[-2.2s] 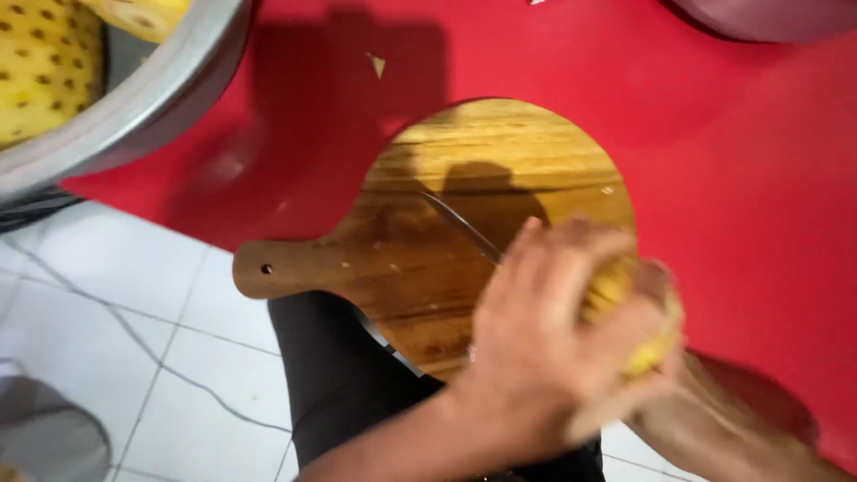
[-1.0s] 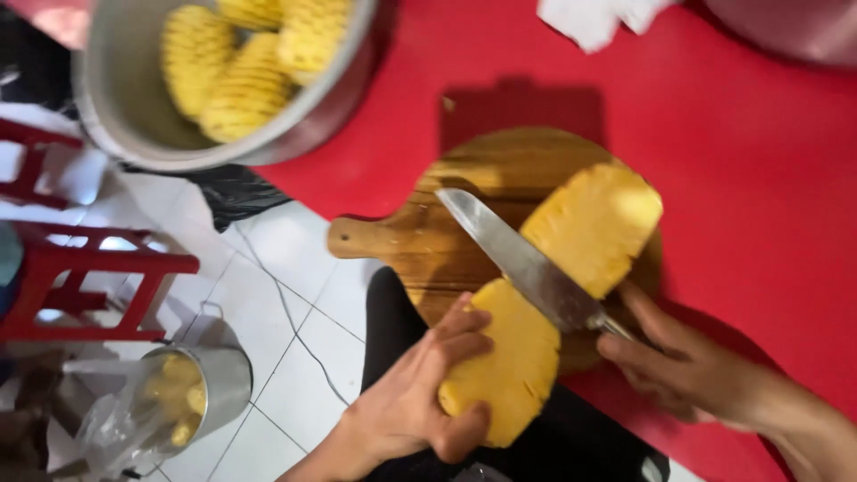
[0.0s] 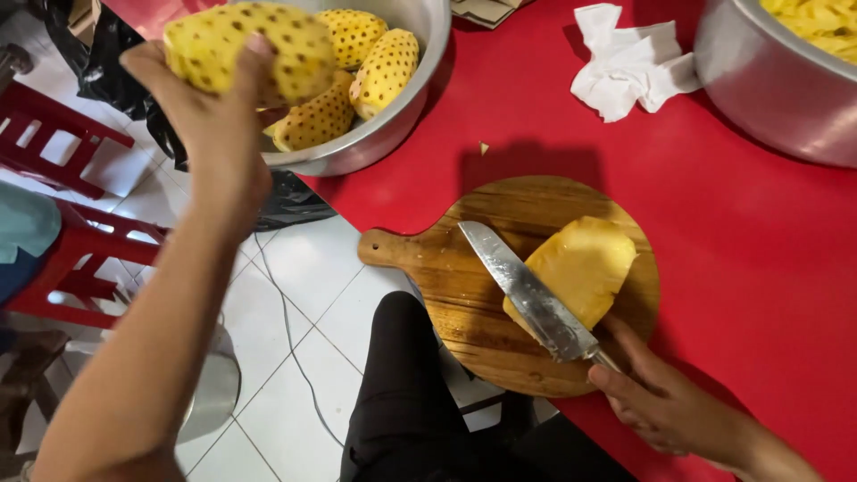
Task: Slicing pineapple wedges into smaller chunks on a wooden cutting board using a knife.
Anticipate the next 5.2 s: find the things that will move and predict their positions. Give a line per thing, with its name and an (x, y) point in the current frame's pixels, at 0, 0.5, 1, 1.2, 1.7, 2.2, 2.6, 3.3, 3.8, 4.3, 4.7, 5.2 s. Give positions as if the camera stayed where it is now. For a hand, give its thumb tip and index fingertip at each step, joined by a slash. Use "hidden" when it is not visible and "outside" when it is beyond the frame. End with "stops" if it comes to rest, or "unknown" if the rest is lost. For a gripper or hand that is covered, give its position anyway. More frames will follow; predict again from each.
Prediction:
large steel kitchen knife: (538, 303) (536, 303) (688, 206) (698, 208) (679, 209) (573, 238) (588, 304) (636, 329) (571, 290) (530, 264) (620, 349) (599, 356)
peeled pineapple half: (249, 54) (306, 96) stops
peeled spotted pineapple section: (576, 274) (576, 274) (581, 267) (573, 258) (520, 312) (517, 290) (501, 279) (479, 261) (478, 254) (484, 258) (489, 259) (506, 254)
left hand: (270, 63)/(186, 57) (264, 59)/(210, 28) (549, 329)/(554, 260) (543, 306)/(558, 249) (516, 283)/(502, 274) (528, 355)/(480, 251) (519, 296)/(462, 257) (498, 276)/(459, 253) (492, 274)/(463, 253) (502, 278)/(462, 254) (510, 282)/(463, 251) (538, 292)/(472, 247)
right hand: (594, 373)/(581, 310) (598, 373)/(586, 308) (664, 313)/(641, 311) (680, 304)/(655, 303) (669, 299)/(645, 302) (622, 339)/(626, 326) (655, 406)/(671, 376) (706, 466)/(745, 429) (626, 398)/(655, 380) (572, 349)/(601, 355) outside/(710, 460) (651, 460)/(685, 448)

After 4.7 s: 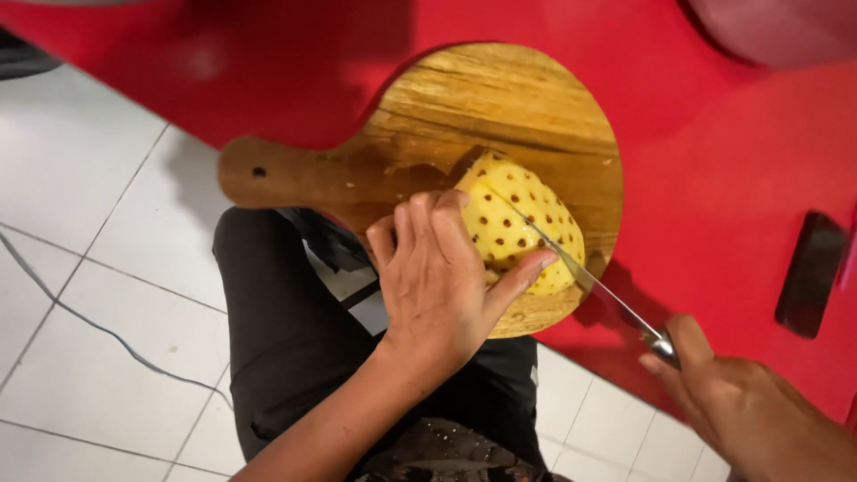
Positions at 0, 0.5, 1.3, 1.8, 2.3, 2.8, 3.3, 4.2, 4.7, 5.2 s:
large steel kitchen knife: (576, 268) (536, 268) (542, 249) (541, 251) (533, 225) (545, 230) (522, 225) (542, 233) (534, 255) (541, 224)
peeled spotted pineapple section: (520, 225) (523, 208) (550, 238) (527, 224) (543, 251) (553, 250) (523, 250) (536, 260) (531, 265) (482, 261)
left hand: (557, 257)/(460, 206) (562, 252)/(463, 193) (564, 273)/(470, 206) (559, 262)/(466, 202) (559, 276)/(467, 211) (587, 267)/(481, 209) (514, 257)/(467, 213) (524, 244)/(501, 194) (515, 249)/(488, 205) (473, 192)/(437, 176)
right hand: (659, 390)/(672, 362) (601, 358)/(626, 342) (605, 340)/(623, 339) (604, 352)/(637, 339) (600, 319)/(579, 310) (589, 327)/(568, 322) (592, 310)/(592, 329) (596, 321)/(568, 328) (589, 340)/(560, 327) (597, 332)/(597, 330)

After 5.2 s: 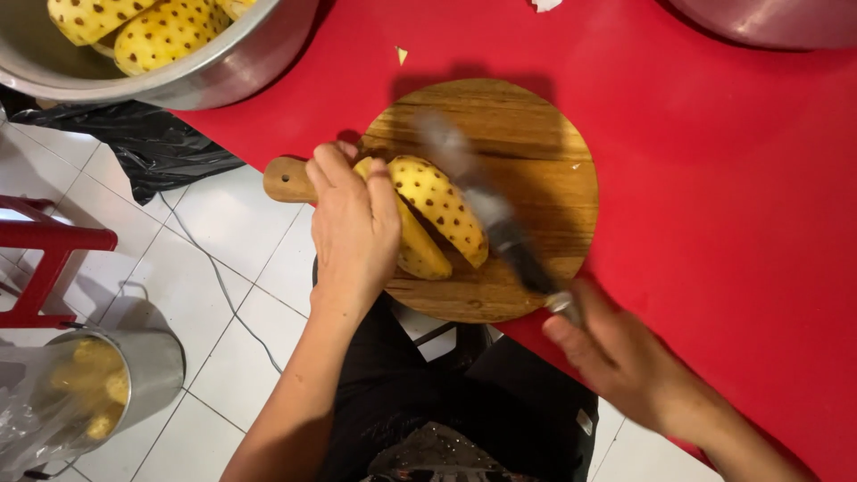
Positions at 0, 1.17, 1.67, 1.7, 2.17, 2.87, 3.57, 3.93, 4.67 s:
large steel kitchen knife: (493, 217) (615, 149) (612, 151) (611, 150) (614, 147) (612, 148) (531, 186) (535, 209) (540, 212)
peeled spotted pineapple section: (408, 234) (412, 252) (412, 252) (412, 252) (412, 252) (420, 211) (463, 216) (464, 202) (464, 194)
spotted pineapple quarter: (441, 205) (479, 211) outside outside hidden hidden hidden hidden hidden
left hand: (371, 170)/(360, 166) (440, 235)/(500, 171) outside outside unknown
right hand: (553, 322)/(565, 326) (605, 262)/(609, 288) (606, 260)/(607, 288) (606, 260)/(608, 289) (605, 257)/(608, 283) (605, 259)/(609, 288) (583, 283)/(589, 293) (605, 288)/(612, 305) (598, 283)/(606, 300)

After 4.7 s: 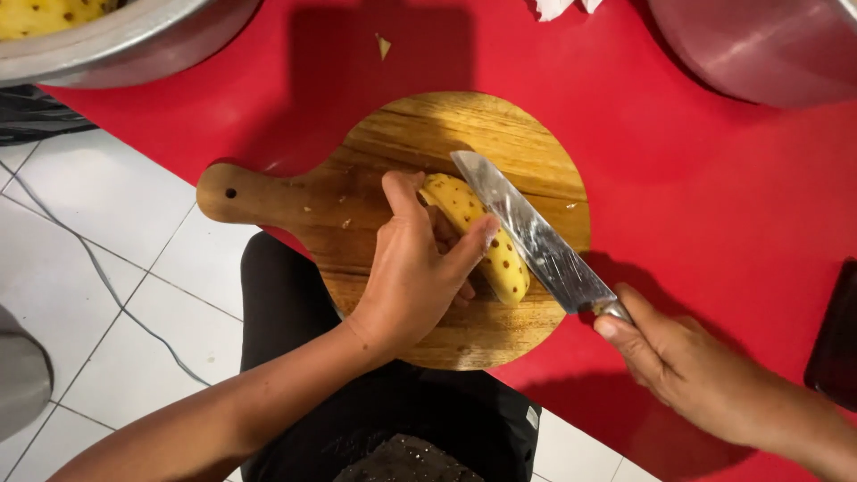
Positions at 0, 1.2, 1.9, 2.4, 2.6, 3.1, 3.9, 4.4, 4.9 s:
large steel kitchen knife: (538, 244) (493, 202) (503, 222) (488, 206) (491, 201) (501, 216) (503, 214) (470, 225) (479, 229)
peeled spotted pineapple section: (482, 238) (479, 242) (468, 231) (472, 222) (481, 222) (473, 230) (469, 239) (426, 272) (447, 264)
left hand: (492, 222)/(438, 195) (494, 247)/(432, 214) (478, 245)/(447, 237) (499, 229)/(448, 219) (507, 225)/(442, 226) (485, 228)/(451, 229) (479, 231)/(450, 243) (438, 272)/(407, 278) (465, 237)/(432, 253)
right hand: (601, 326)/(604, 341) (543, 308)/(554, 305) (558, 336)/(583, 322) (528, 301)/(555, 308) (533, 294)/(562, 310) (554, 297)/(544, 303) (551, 297)/(577, 306) (538, 303)/(574, 293) (528, 309)/(551, 320)

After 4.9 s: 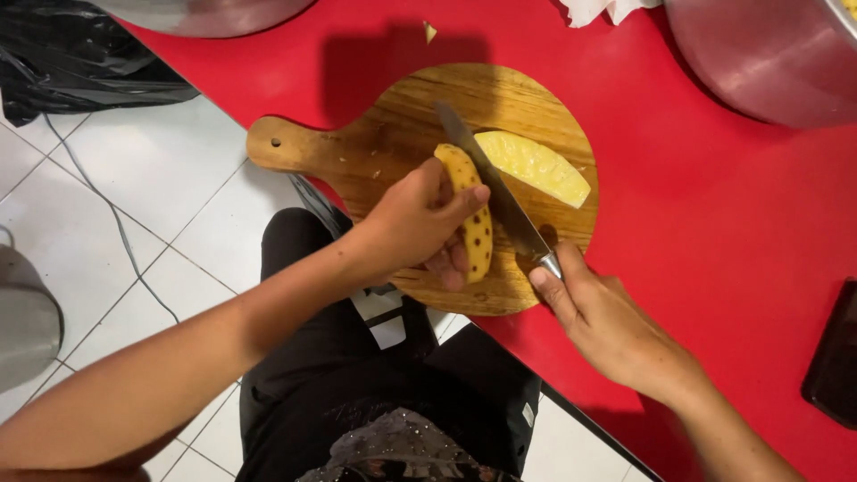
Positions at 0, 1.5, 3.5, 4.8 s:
large steel kitchen knife: (499, 195) (480, 181) (519, 211) hidden
peeled spotted pineapple section: (469, 214) (459, 212) (482, 207) (476, 241)
left hand: (488, 189)/(456, 204) (487, 192)/(450, 203) (494, 194)/(465, 200) (464, 209)/(443, 205)
right hand: (538, 271)/(559, 287) (517, 270)/(532, 293) (548, 258)/(535, 242) unknown

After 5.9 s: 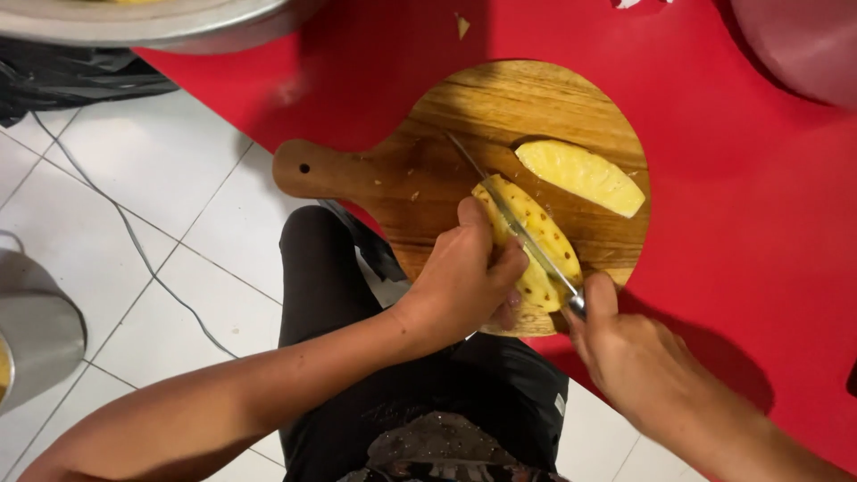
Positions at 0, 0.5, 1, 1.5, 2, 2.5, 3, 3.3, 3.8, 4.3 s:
large steel kitchen knife: (520, 232) (549, 267) (535, 237) (532, 249) (528, 257) (550, 253) (525, 264) (504, 244) (501, 224) (505, 207)
peeled spotted pineapple section: (529, 245) (533, 251) (530, 249) (530, 248) (518, 237) (523, 234) (530, 225) (517, 214) (524, 212) (532, 217)
left hand: (515, 244)/(490, 245) (518, 246)/(492, 246) (511, 245)/(486, 242) (515, 245)/(491, 244) (517, 236)/(491, 240) (507, 222)/(471, 225) (499, 207)/(493, 193) (482, 204)/(483, 202) (494, 208)/(482, 215) (498, 214)/(484, 219)
right hand: (571, 327)/(599, 328) (595, 365)/(618, 359) (588, 335)/(578, 300) (577, 351)/(582, 314) (589, 360)/(605, 357) (594, 344)/(609, 349) (567, 370)/(602, 360) (552, 345)/(588, 326) (553, 326)/(588, 312) (560, 304)/(587, 300)

